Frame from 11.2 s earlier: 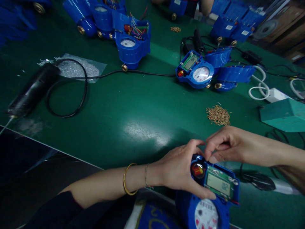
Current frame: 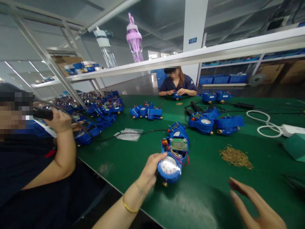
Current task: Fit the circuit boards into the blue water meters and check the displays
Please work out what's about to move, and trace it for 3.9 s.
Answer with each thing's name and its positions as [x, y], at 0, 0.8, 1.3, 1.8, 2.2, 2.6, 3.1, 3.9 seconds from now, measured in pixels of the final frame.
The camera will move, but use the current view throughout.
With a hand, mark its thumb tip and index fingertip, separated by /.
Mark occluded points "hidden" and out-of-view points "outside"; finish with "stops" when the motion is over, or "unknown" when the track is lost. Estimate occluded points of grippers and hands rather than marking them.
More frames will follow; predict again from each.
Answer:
blue water meter: [173, 160] [219, 210] [217, 209] [219, 210] [218, 209] [218, 208] [217, 203] [219, 203]
green circuit board with display in blue tray: [179, 145] [231, 185] [229, 178] [229, 178] [228, 178] [226, 179] [223, 173] [223, 172]
left hand: [168, 153]/[168, 157] [202, 192]/[191, 178] [206, 177]/[210, 176] [216, 184]/[216, 185] [215, 185]/[215, 186] [217, 185]/[210, 161] [218, 185]/[218, 161] [216, 181]/[219, 164]
right hand: [232, 195]/[230, 180] [236, 196]/[232, 175] [232, 190]/[239, 175] [229, 189]/[238, 174] [229, 191]/[235, 171] [228, 191]/[229, 170] [256, 196]/[251, 186] [228, 190]/[226, 190]

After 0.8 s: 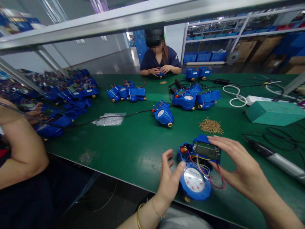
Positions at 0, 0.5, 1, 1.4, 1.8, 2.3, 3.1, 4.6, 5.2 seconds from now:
green circuit board with display in blue tray: [206, 151] [205, 145] [205, 145] [204, 146] [203, 147] [200, 142] stops
left hand: [182, 161]/[173, 151] [187, 148]/[190, 146] [194, 152]/[194, 153] [193, 153]/[193, 154] [195, 153]/[190, 133] [196, 152]/[197, 133] [195, 149]/[198, 135] [191, 149]/[195, 134] [192, 150]/[198, 136]
right hand: [210, 158]/[208, 142] [207, 154]/[214, 141] [205, 154]/[213, 140] [204, 155]/[210, 139] [204, 156]/[205, 138] [225, 155]/[222, 148] [204, 154]/[202, 155] [202, 155]/[200, 156] [200, 151]/[198, 162]

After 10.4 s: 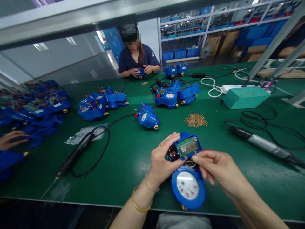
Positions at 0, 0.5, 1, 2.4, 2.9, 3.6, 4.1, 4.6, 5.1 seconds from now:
left hand: [186, 157]/[181, 137] [187, 160]/[180, 137] [187, 159]/[178, 137] [196, 165]/[185, 143] [193, 166]/[186, 142] [194, 165]/[185, 143] [195, 165]/[186, 144] stops
right hand: [191, 156]/[190, 162] [191, 157]/[192, 165] [190, 157]/[189, 161] [189, 156]/[189, 139] [190, 156]/[188, 140] [204, 166]/[203, 141] [198, 163]/[196, 162] [197, 164]/[194, 164] [210, 166]/[209, 166]

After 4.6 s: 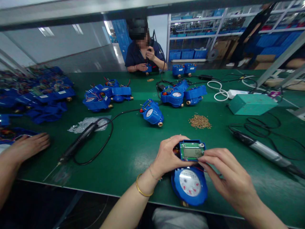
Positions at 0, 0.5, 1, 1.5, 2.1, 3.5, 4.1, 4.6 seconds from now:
right hand: [203, 162]/[200, 162] [215, 165]/[213, 166] [210, 154]/[217, 168] [208, 152]/[211, 162] [206, 163]/[219, 174] [204, 156]/[203, 158] [203, 154]/[197, 153] [198, 161]/[196, 157]

